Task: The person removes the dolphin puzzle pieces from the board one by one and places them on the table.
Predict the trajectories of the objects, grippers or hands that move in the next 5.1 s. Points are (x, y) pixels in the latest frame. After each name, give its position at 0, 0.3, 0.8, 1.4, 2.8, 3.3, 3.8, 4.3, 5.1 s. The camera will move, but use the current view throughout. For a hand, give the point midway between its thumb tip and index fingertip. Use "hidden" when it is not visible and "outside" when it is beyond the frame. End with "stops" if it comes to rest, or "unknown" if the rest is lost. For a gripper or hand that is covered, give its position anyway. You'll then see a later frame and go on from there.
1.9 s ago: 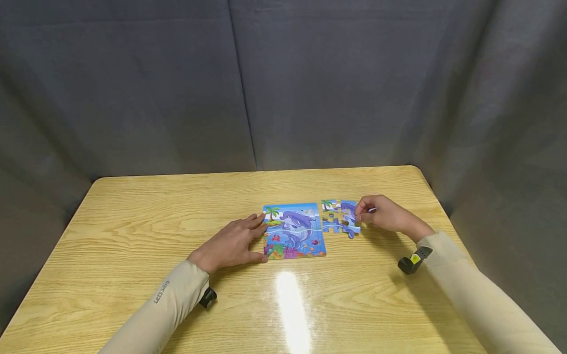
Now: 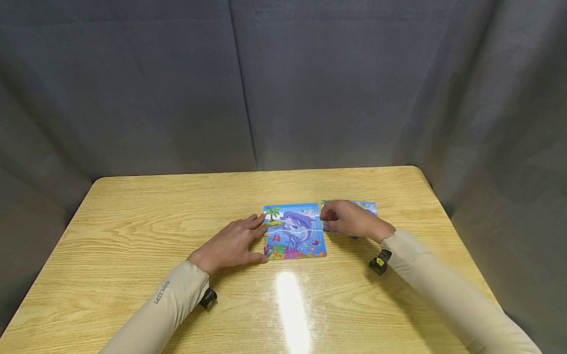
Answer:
dolphin tail edge puzzle piece: (315, 227) (315, 227) (312, 227) (309, 226) (370, 222) (373, 225) stops
right hand: (322, 221) (311, 224) (312, 225) (315, 229) (370, 219) (373, 222) (370, 221) (337, 221) (284, 239)

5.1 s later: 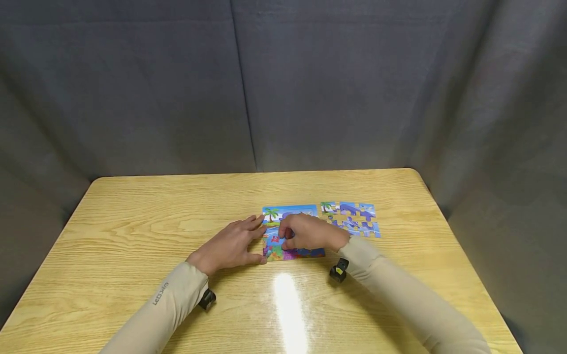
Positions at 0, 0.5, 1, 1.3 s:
fish and coral corner puzzle piece: (274, 251) (275, 247) (274, 246) (278, 239)

